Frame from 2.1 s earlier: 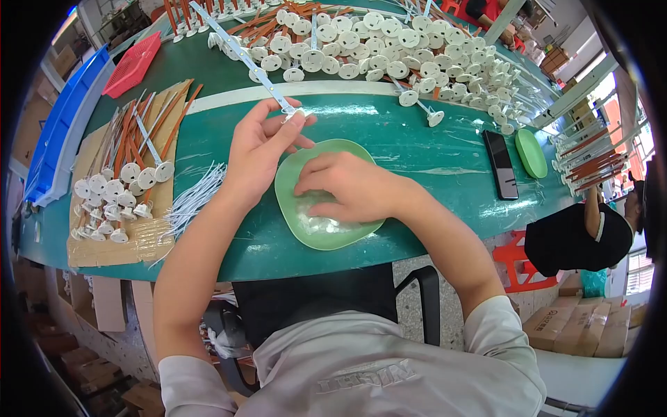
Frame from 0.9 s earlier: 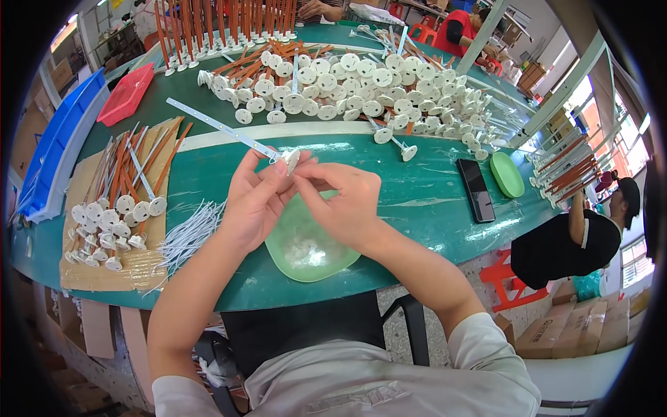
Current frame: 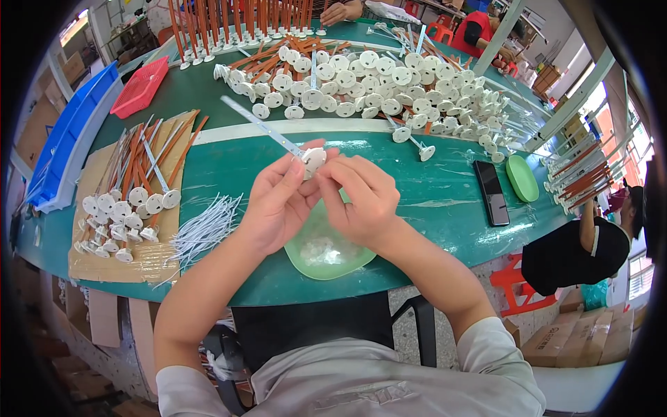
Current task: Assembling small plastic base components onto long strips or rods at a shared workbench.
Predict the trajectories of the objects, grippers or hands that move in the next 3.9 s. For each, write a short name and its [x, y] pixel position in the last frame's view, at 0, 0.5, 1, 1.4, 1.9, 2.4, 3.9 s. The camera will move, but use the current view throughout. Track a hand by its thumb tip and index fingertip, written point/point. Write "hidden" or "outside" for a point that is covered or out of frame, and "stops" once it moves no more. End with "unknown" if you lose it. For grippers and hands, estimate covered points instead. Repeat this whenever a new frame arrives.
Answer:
LED strip with round white base: [269, 129] [266, 124] [147, 136] hidden hidden hidden hidden
LED strip with round white base: hidden hidden hidden hidden hidden [199, 55] [304, 82]
left hand: [297, 157]/[320, 143] [299, 153]/[327, 144] [156, 143]/[140, 147] [156, 138]/[140, 137] [243, 83]/[240, 80] [153, 79]/[149, 76] [302, 168]/[323, 145]
right hand: [323, 174]/[325, 169] [319, 169]/[321, 166] [322, 173]/[323, 169] [314, 189]/[315, 186] [311, 208]/[311, 205] [304, 210]/[306, 208] [329, 178]/[329, 170]

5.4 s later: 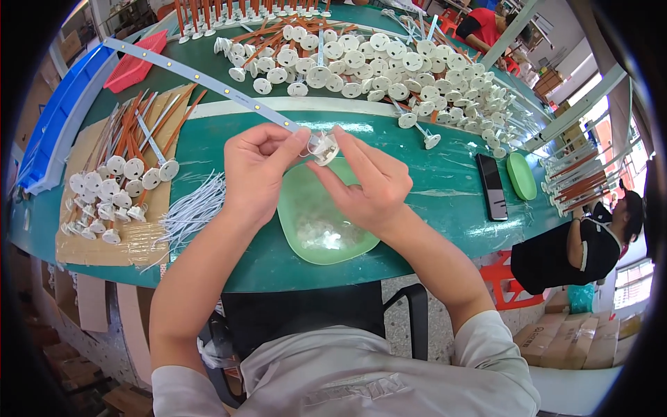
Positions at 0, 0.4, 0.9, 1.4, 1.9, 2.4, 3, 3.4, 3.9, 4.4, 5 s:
LED strip with round white base: [214, 84] [215, 86] [279, 77] [262, 69] [262, 67] [243, 65] [225, 100] [248, 96] [260, 92] [243, 100] [276, 110]
left hand: [301, 132]/[302, 136] [305, 138]/[306, 140] [325, 143]/[326, 125] [301, 133]/[303, 129] [285, 136]/[290, 128] [274, 133]/[280, 121] [277, 141]/[284, 121] [259, 137]/[287, 128] [272, 137]/[292, 134] [272, 125]/[290, 119] [280, 134]/[307, 128]

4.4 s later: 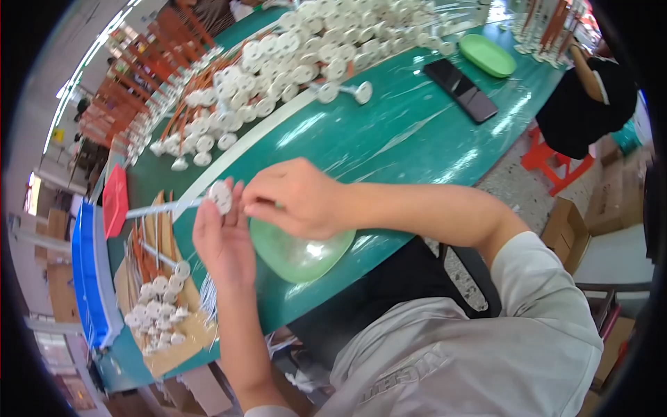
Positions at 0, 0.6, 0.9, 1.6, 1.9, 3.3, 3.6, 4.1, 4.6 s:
LED strip with round white base: [173, 205] [187, 203] [193, 202] [193, 199] [180, 210] [84, 213] [90, 347] hidden hidden
left hand: [203, 205]/[216, 185] [207, 211]/[224, 188] [206, 211]/[228, 189] [203, 211]/[225, 190] [211, 213]/[224, 188] [146, 243]/[142, 243] [121, 321]/[119, 327] [109, 278]/[107, 289] [186, 169]/[176, 166]
right hand: [255, 212]/[255, 204] [249, 210]/[249, 203] [249, 209]/[250, 202] [255, 210]/[246, 206] [260, 208]/[250, 204] [253, 201]/[254, 196] [255, 209]/[257, 208] [264, 222]/[266, 217] [261, 233]/[274, 227]

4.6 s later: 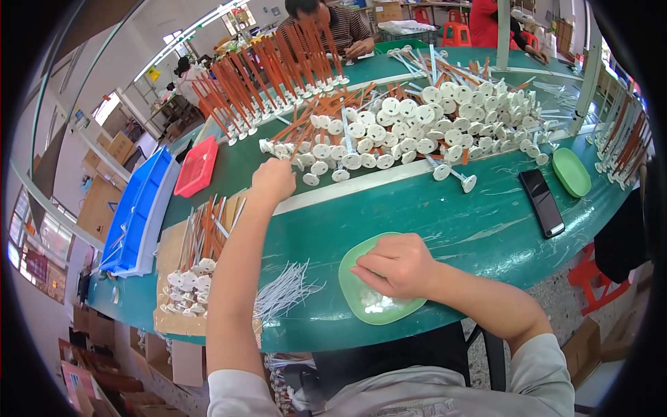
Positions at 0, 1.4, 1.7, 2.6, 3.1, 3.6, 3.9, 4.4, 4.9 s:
LED strip with round white base: [295, 147] [326, 146] [323, 148] [304, 172] [309, 169] [281, 181] [285, 214] [288, 227] [293, 227]
left hand: [294, 177]/[285, 169] [353, 251]/[362, 212] [351, 244]/[358, 206] [346, 219]/[346, 203] [354, 224]/[351, 208] [332, 226]/[327, 207] [334, 229]/[334, 209] [321, 227]/[325, 209] [322, 226]/[328, 209]
right hand: [360, 268]/[373, 268] [376, 246]/[367, 242] [377, 244]/[371, 238] [378, 264]/[373, 261] [378, 265]/[374, 263] [361, 244]/[361, 237] [362, 241]/[366, 236] [360, 242]/[362, 237] [358, 244]/[366, 245]

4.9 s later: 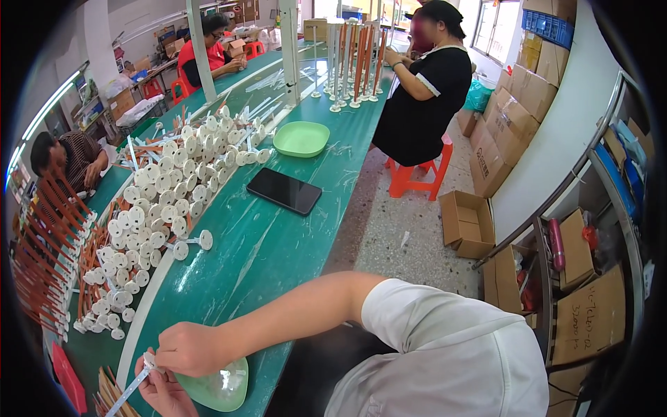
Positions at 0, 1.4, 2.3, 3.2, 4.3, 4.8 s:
LED strip with round white base: [130, 388] [124, 377] [111, 372] [117, 366] hidden hidden
left hand: [147, 369]/[141, 352] [146, 367]/[158, 362] [150, 374]/[146, 357] [154, 375]/[150, 358] unknown
right hand: [168, 366]/[173, 362] [171, 372]/[172, 363] [171, 371]/[175, 368] [179, 378]/[175, 371] [191, 374]/[190, 372] [180, 370]/[190, 367]

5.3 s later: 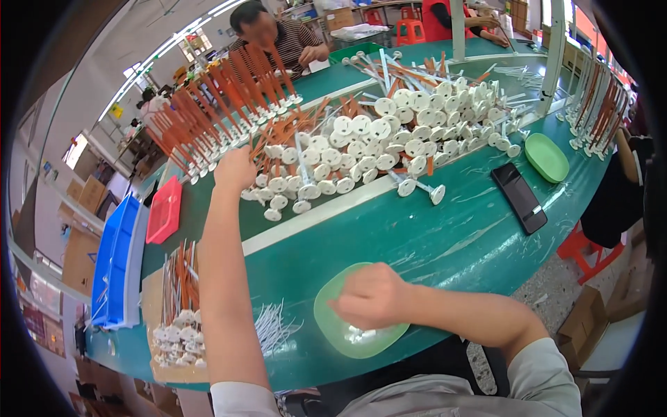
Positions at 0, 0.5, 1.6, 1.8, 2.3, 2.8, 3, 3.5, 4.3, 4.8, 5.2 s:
LED strip with round white base: hidden hidden [263, 217] [280, 239] [299, 238] [287, 231] [276, 227] [285, 214] [269, 211] [233, 215] [246, 215]
left hand: [253, 161]/[248, 154] [280, 153]/[275, 155] [320, 287]/[324, 255] [321, 297]/[329, 267] [324, 300]/[338, 279] [330, 308]/[337, 275] [333, 312]/[334, 271] [335, 299]/[335, 263] [299, 277]/[300, 248] [289, 263]/[286, 242] [300, 267]/[297, 246]
right hand: [337, 301]/[357, 305] [336, 305]/[352, 306] [340, 288]/[332, 282] [341, 298]/[334, 291] [339, 299]/[336, 295] [343, 292]/[336, 294] [343, 295]/[337, 297] [346, 293]/[342, 292] [329, 289]/[337, 287] [345, 330]/[334, 311] [342, 323]/[341, 321]

